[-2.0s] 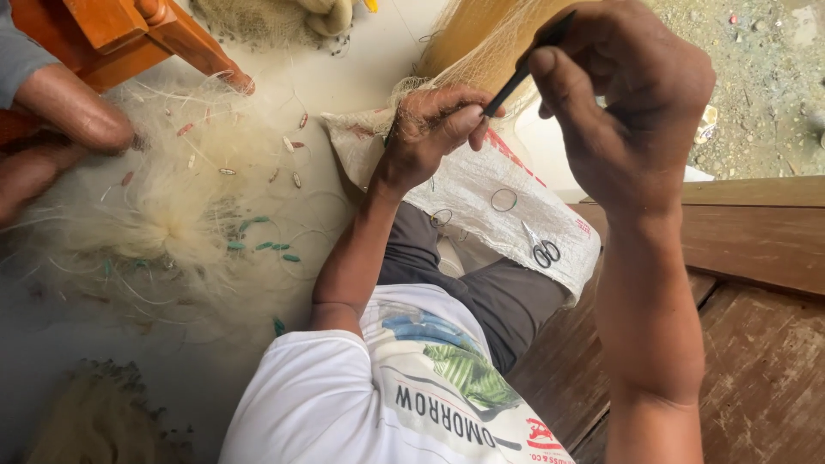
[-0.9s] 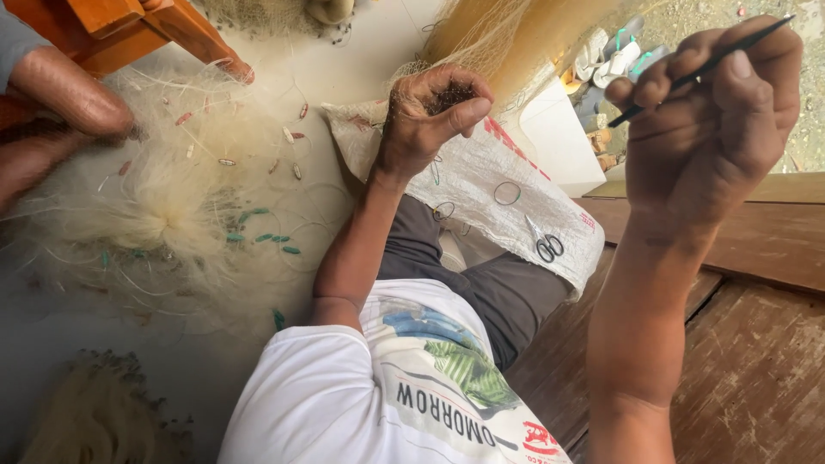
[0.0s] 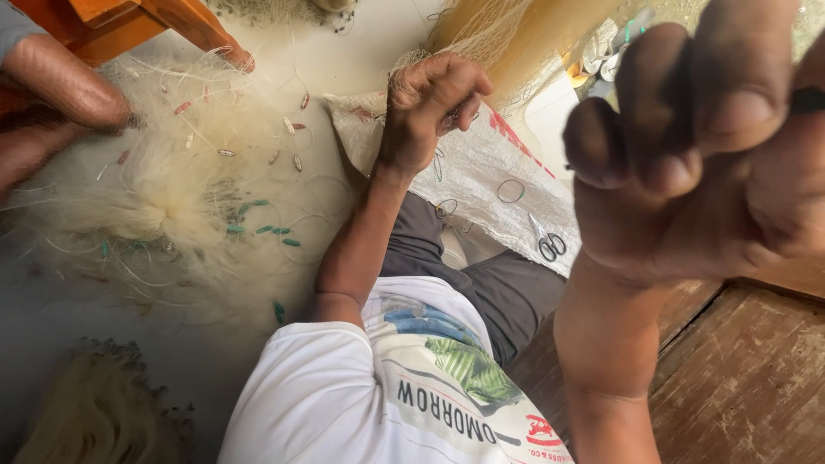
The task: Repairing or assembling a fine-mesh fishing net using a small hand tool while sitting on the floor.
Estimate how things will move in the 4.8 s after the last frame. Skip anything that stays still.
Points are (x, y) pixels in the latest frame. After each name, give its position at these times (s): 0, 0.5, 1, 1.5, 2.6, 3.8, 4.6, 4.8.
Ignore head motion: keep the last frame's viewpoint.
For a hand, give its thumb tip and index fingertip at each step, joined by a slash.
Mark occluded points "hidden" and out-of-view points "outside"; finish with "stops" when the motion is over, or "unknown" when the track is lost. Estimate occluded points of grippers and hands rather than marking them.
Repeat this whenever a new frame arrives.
black netting needle: (802, 101) (596, 74) (552, 105) hidden (588, 102) (654, 195) (712, 148) (673, 137)
golden fine-mesh fishing net: (503, 39) (487, 30) (489, 33) (423, 68) (488, 28) (486, 34) (506, 40) (531, 38)
left hand: (466, 80)/(487, 93) (476, 93)/(484, 85) (483, 101)/(490, 87) (476, 112)/(473, 52) (485, 102)/(487, 96) (488, 103)/(490, 103) (491, 101)/(489, 105) (491, 96)/(490, 97)
right hand: (812, 123)/(818, 81) (608, 73)/(608, 60) (562, 107)/(562, 98) (698, 23)/(690, 19) (599, 102)/(596, 93) (680, 203)/(684, 190) (715, 174)/(750, 162) (673, 145)/(708, 125)

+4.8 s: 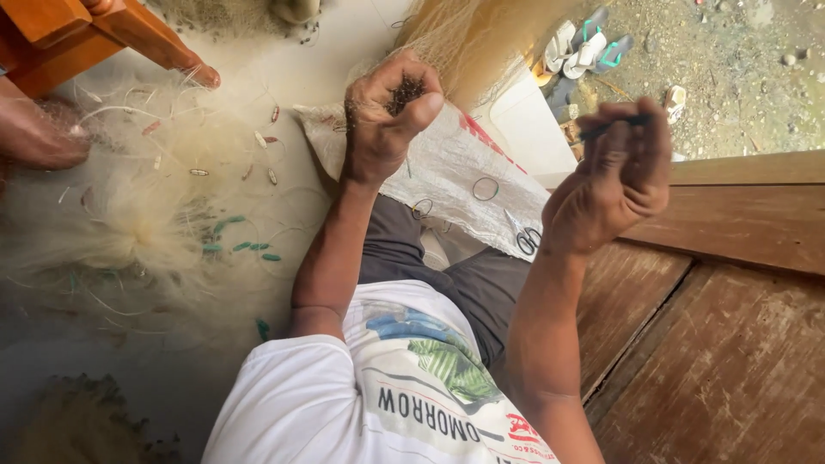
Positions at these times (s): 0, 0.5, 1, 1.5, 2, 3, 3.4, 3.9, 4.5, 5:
black netting needle: (611, 125) (517, 188) (524, 178) (554, 168) (471, 134) (467, 137) (510, 142) (577, 141) (625, 155) (627, 164)
golden fine-mesh fishing net: (467, 41) (461, 62) (464, 55) (465, 54) (468, 51) (456, 43) (464, 46) (448, 43) (438, 40) (432, 42)
left hand: (435, 101)/(435, 102) (423, 92)/(432, 91) (433, 110)/(439, 107) (462, 118)/(461, 115) (463, 123)/(468, 114) (449, 118)/(450, 115) (445, 119)/(449, 118) (432, 110)/(436, 108) stops
right hand: (613, 132)/(640, 111) (504, 195)/(501, 173) (546, 160)/(531, 180) (556, 173)/(553, 181) (472, 118)/(502, 144) (475, 127)/(496, 146) (512, 149)/(505, 128) (578, 153)/(573, 126) (633, 160)/(627, 137) (638, 166)/(632, 146)

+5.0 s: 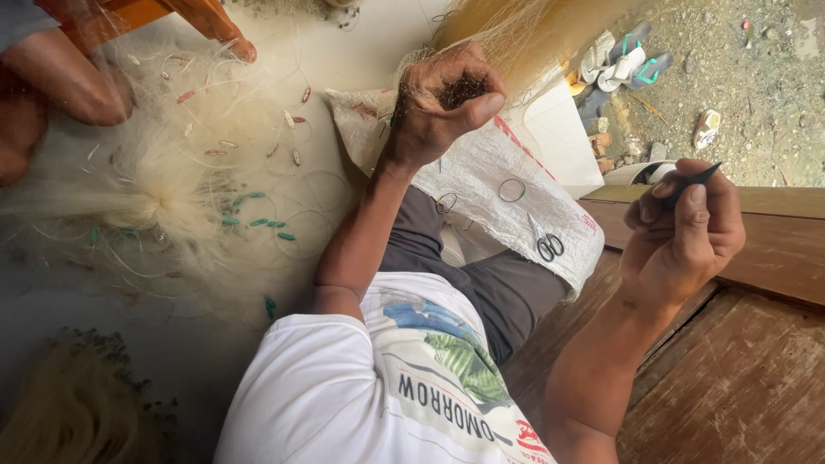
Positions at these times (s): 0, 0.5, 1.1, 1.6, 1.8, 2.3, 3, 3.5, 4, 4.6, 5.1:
black netting needle: (686, 186) (682, 188) (525, 102) (512, 89) (461, 204) (533, 116) (631, 229) (580, 260) (611, 244) (663, 189) (680, 206)
golden fine-mesh fishing net: (513, 34) (509, 32) (515, 27) (520, 34) (527, 36) (533, 38) (531, 37) (549, 30) (546, 32) (587, 5) (581, 9)
left hand: (496, 105)/(499, 105) (493, 106)/(496, 106) (494, 102)/(495, 101) (510, 114)/(514, 101) (504, 114)/(506, 112) (503, 110)/(507, 110) (512, 112)/(512, 111) (514, 115)/(513, 115) (511, 109)/(512, 106) (510, 116)/(506, 104) (509, 124)/(511, 118)
right hand: (697, 189)/(694, 167) (687, 189)/(686, 169) (514, 114)/(516, 84) (507, 99)/(516, 81) (452, 210)/(454, 211) (528, 128)/(541, 108) (608, 207)/(620, 189) (559, 261)/(557, 249) (596, 242)/(588, 241) (644, 196)/(637, 190) (660, 214)/(652, 208)

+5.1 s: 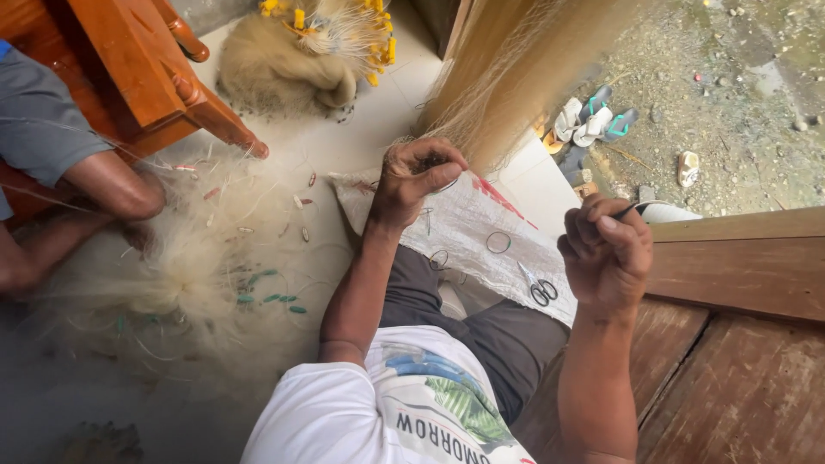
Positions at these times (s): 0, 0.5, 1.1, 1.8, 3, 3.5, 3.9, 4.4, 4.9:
black netting needle: (617, 215) (621, 241) (456, 236) (500, 192) (488, 172) (504, 174) (491, 165) (471, 163) (476, 159)
golden fine-mesh fishing net: (496, 80) (501, 79) (500, 85) (485, 82) (479, 87) (471, 89) (466, 86) (453, 83) (458, 84)
left hand: (461, 169)/(463, 165) (470, 184)/(470, 181) (466, 176)/(472, 181) (450, 162)/(467, 174) (458, 163)/(474, 177) (451, 159)/(470, 172) (449, 154)/(469, 171) (441, 153)/(457, 167) (454, 156)/(457, 160)
right hand: (604, 224)/(596, 220) (600, 248)/(591, 239) (438, 228)/(439, 202) (492, 190)/(497, 170) (498, 174)/(512, 162) (510, 167)/(508, 160) (496, 161)/(488, 155) (467, 161)/(477, 159) (472, 154)/(477, 151)

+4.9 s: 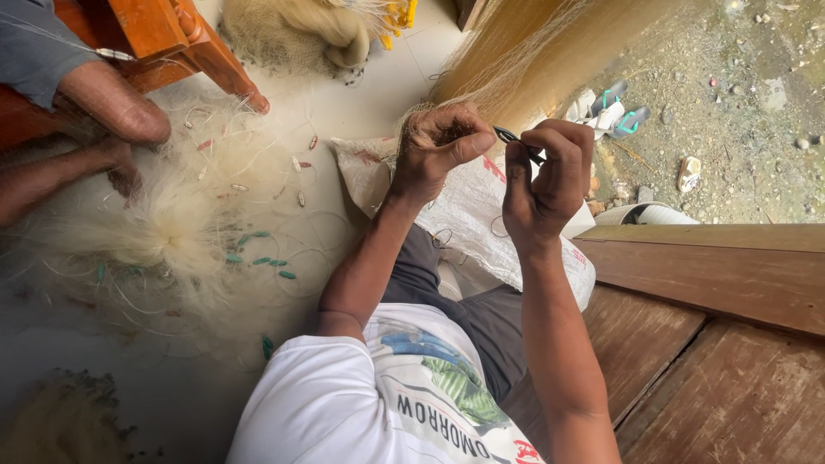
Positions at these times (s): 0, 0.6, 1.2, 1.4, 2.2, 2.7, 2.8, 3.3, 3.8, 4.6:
black netting needle: (518, 144) (514, 143) (512, 149) (549, 167) (595, 203) (607, 258) (603, 265) (590, 269) (579, 272) (619, 270)
golden fine-mesh fishing net: (511, 59) (509, 61) (585, 41) (584, 47) (549, 58) (544, 67) (546, 70) (560, 85) (576, 86) (575, 83)
left hand: (493, 138)/(493, 143) (483, 126)/(490, 134) (501, 148)/(494, 165) (504, 155)/(500, 167) (501, 163)/(498, 158) (510, 177)/(507, 168) (510, 184)/(505, 174) (518, 217)/(522, 209) (542, 172)/(552, 166) (528, 174)/(513, 178)
right hand: (515, 139)/(522, 136) (512, 137)/(523, 134) (499, 145)/(518, 125) (547, 172)/(559, 161) (572, 189)/(567, 189) (587, 242)/(581, 242) (584, 252)/(578, 250) (516, 310)/(507, 312) (566, 265)/(559, 262) (613, 264)/(605, 257)

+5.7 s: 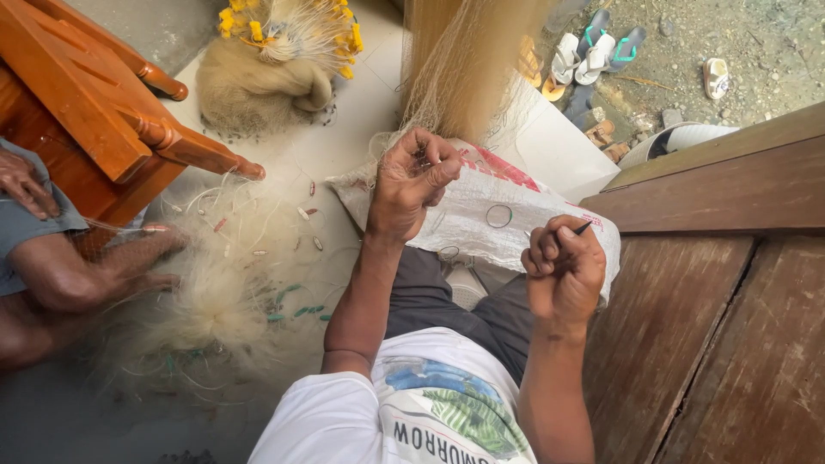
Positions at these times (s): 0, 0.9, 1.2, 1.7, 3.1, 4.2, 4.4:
black netting needle: (577, 232) (618, 245) (647, 242) (441, 258) (470, 181) (358, 258) (321, 283)
golden fine-mesh fishing net: (462, 72) (457, 76) (467, 77) (485, 71) (451, 68) (473, 56) (467, 53)
left hand: (457, 159)/(435, 158) (480, 204)/(478, 204) (480, 222)/(481, 219) (436, 175)/(512, 207) (437, 171)/(458, 191) (475, 166)/(462, 184) (431, 127)/(444, 167)
right hand: (565, 233)/(557, 226) (613, 250)/(602, 245) (646, 250)/(637, 244) (432, 254)/(424, 228) (472, 191)/(464, 168) (309, 207)/(273, 161) (354, 289)/(319, 268)

